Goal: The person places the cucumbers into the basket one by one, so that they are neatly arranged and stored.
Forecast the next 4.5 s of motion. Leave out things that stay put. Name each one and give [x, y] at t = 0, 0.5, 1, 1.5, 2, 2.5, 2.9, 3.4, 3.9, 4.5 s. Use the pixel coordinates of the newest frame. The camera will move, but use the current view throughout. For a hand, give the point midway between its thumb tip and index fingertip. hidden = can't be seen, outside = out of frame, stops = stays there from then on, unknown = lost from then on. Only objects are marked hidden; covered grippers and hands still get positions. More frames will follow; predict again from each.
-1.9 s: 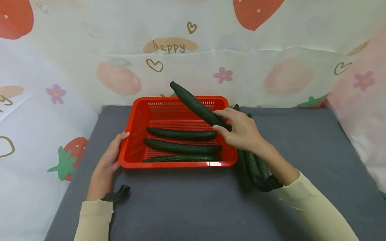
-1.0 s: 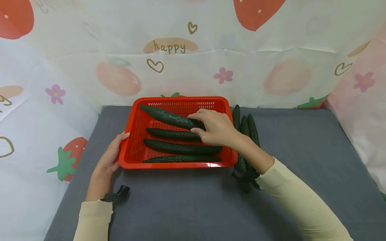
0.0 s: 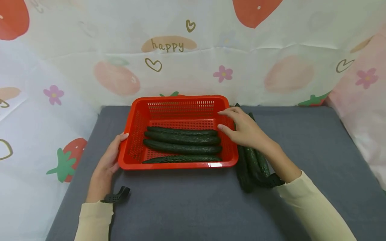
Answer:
right hand: [215, 121] [230, 123] [241, 131] [246, 138] [250, 141] [251, 144] [252, 144] [252, 146] stops

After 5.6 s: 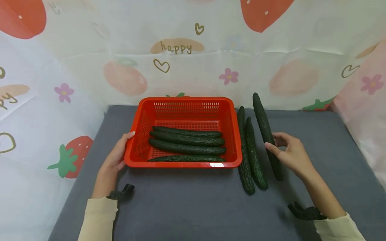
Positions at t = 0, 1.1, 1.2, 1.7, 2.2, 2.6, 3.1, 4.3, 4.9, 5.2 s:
slender dark green cucumber: [267, 137] [224, 121] [217, 120] [198, 115] [186, 113] [194, 126] stops
right hand: [260, 137] [229, 130] [224, 129] [209, 122] [197, 117] [195, 108] [218, 116] [244, 134] [246, 141] [245, 142]

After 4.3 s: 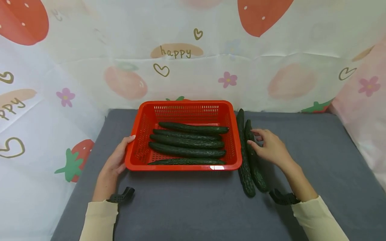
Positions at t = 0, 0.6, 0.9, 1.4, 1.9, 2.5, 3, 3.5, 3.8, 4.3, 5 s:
tapered dark green cucumber: [253, 157] [253, 157] [253, 156] [254, 156] [258, 158] [265, 159] [265, 159] [265, 160] [269, 152] [257, 136] [226, 111]
right hand: [243, 136] [245, 143] [245, 145] [246, 146] [250, 148] [254, 153] [253, 151] [256, 151] [258, 145] [249, 135] [227, 117]

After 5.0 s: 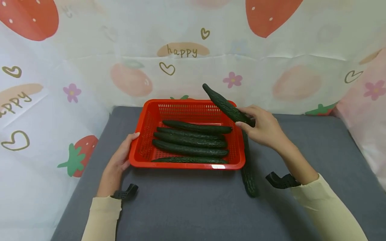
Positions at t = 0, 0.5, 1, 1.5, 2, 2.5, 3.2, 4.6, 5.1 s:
tapered dark green cucumber: [230, 111] [206, 101] [192, 100] [191, 119] stops
right hand: [231, 117] [211, 108] [196, 105] [205, 103] [226, 114] [238, 118] [243, 128] [241, 141] [239, 144]

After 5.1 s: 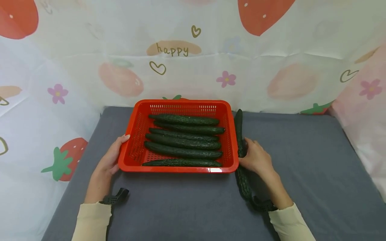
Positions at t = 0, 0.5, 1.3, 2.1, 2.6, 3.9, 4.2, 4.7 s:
long dark green cucumber: [241, 155] [245, 156] [246, 156] [255, 156] [253, 155] [261, 149] [260, 142] [249, 133]
right hand: [234, 145] [239, 143] [239, 145] [247, 143] [246, 144] [251, 139] [251, 134] [241, 125]

